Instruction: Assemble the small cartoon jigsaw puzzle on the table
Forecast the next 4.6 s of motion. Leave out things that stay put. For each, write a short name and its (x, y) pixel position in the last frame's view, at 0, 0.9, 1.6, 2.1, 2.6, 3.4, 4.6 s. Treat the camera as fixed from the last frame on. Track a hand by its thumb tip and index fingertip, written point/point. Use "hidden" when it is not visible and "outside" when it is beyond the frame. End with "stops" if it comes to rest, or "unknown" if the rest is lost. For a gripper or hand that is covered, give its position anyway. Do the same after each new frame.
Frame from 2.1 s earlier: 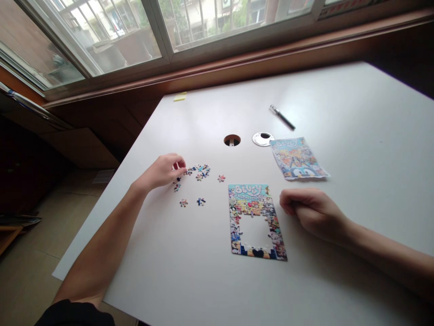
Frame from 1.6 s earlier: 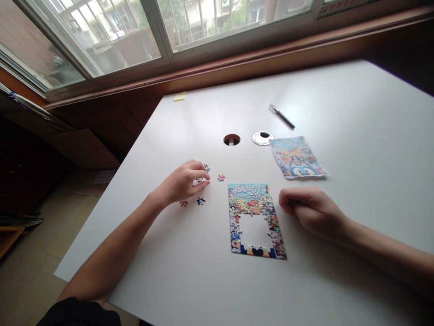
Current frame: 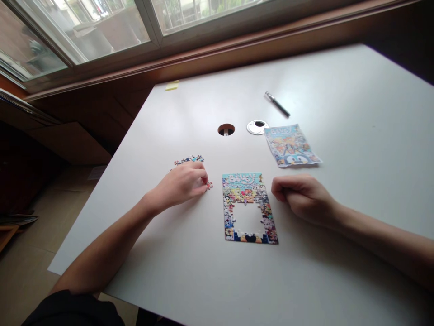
pink jigsaw piece: (210, 185) (238, 206) stops
left hand: (208, 185)/(204, 188) (236, 205)/(234, 206) (233, 210)/(240, 209) (229, 215)/(240, 209) (228, 217)/(238, 210) (228, 219)/(238, 210) (187, 162)/(182, 159)
right hand: (292, 199)/(289, 203) (260, 212)/(242, 206) (259, 214)/(241, 208) (260, 212)/(241, 205) (260, 207)/(244, 195) (260, 208)/(246, 202) (260, 208)/(246, 202)

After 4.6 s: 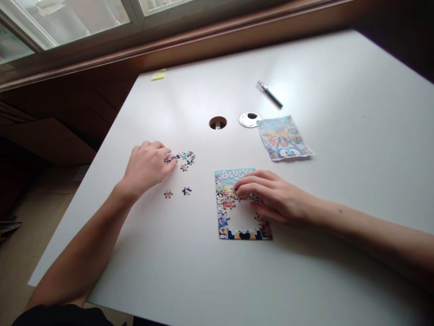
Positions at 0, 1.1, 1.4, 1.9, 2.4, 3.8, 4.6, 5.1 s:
black and white jigsaw piece: hidden (174, 167) (180, 168) (241, 197) (242, 199) (243, 197) (246, 197) (243, 201)
left hand: (177, 159)/(172, 156) (175, 168)/(175, 171) (183, 171)/(182, 173) (238, 200)/(239, 198) (240, 204)/(245, 197) (228, 195)/(229, 192) (240, 207)/(248, 196) (240, 203)/(246, 199)
right hand: (254, 204)/(241, 199) (254, 203)/(240, 198) (256, 202)/(243, 199) (254, 201)/(251, 200) (253, 198)/(251, 201) (253, 198)/(253, 201) (253, 205)/(251, 206) (253, 202)/(250, 204)

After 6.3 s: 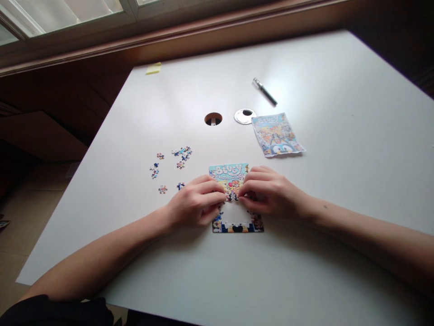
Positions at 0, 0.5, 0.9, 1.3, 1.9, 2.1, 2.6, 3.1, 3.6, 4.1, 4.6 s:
left hand: (217, 203)/(229, 204) (218, 204)/(230, 206) (219, 205)/(230, 206) (219, 205)/(230, 205) (220, 201)/(230, 196) (222, 197)/(225, 174) (225, 197)/(229, 176) (224, 197)/(228, 183) (220, 190)/(224, 177) (165, 181)/(162, 184) (155, 176)/(154, 180)
right hand: (243, 196)/(243, 200) (242, 196)/(244, 199) (242, 195)/(246, 200) (243, 195)/(245, 199) (244, 196)/(239, 196) (241, 192)/(239, 188) (239, 194)/(235, 184) (239, 195)/(235, 190) (242, 191)/(237, 185) (259, 169)/(258, 168) (260, 165)/(260, 164)

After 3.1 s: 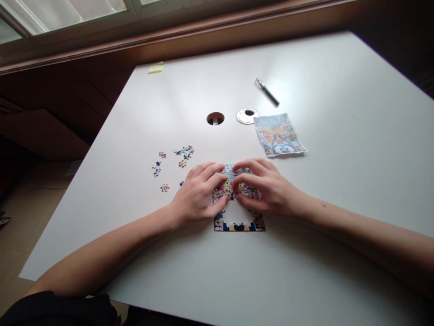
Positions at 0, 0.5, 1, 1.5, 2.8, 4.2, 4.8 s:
left hand: (226, 197)/(230, 182) (222, 189)/(226, 177) (167, 180)/(164, 182) (158, 175)/(157, 178) (142, 155)/(148, 151) (167, 188)/(167, 187) (159, 183)/(161, 181)
right hand: (240, 194)/(237, 189) (243, 190)/(239, 185) (261, 168)/(260, 168) stops

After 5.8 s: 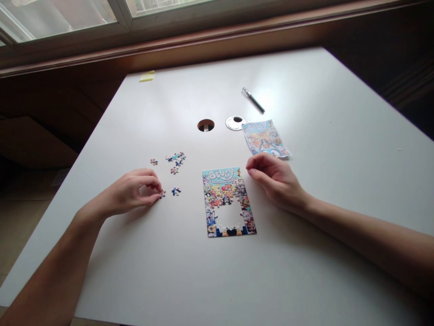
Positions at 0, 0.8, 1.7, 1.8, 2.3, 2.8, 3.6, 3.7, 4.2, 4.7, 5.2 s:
orange multicolored jigsaw piece: (162, 193) (163, 193) (230, 200) (231, 201) stops
left hand: (159, 196)/(158, 194) (158, 195)/(160, 196) (227, 203)/(232, 204) (231, 202)/(233, 202) (236, 201)/(231, 201) (235, 200)/(230, 201) (235, 208)/(236, 208) (233, 210)/(236, 207) (222, 204)/(229, 202) (211, 230)/(221, 208) (217, 237)/(221, 207)
right hand: (250, 170)/(250, 171) (249, 170)/(249, 170) (264, 199)/(257, 199) (263, 199)/(256, 200) (258, 201)/(249, 202) (256, 201)/(243, 201) (255, 203)/(241, 201) (256, 203)/(241, 200) (258, 202)/(239, 202) (254, 211)/(238, 204) (251, 218)/(237, 203)

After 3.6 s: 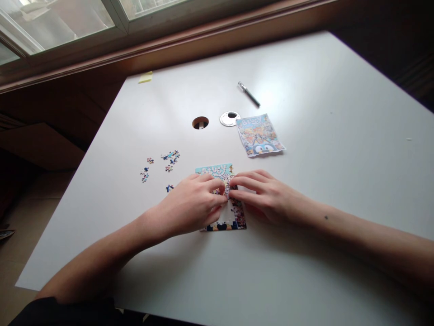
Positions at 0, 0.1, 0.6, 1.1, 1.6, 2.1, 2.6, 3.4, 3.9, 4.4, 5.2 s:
left hand: (222, 204)/(225, 204) (221, 206)/(225, 203) (209, 200)/(217, 199) (201, 225)/(210, 204) (206, 232)/(210, 203) (204, 227)/(210, 204) (201, 224)/(210, 204) (203, 229)/(212, 200) (204, 229)/(210, 196) (205, 230)/(202, 185) (203, 228)/(202, 185)
right hand: (244, 199)/(230, 197) (244, 199)/(229, 197) (247, 198)/(227, 198) (243, 207)/(226, 200) (240, 214)/(225, 200) (239, 213)/(228, 201) (241, 215)/(228, 202) (241, 213)/(225, 199) (244, 211)/(230, 196) (241, 220)/(239, 196) (240, 219)/(239, 197)

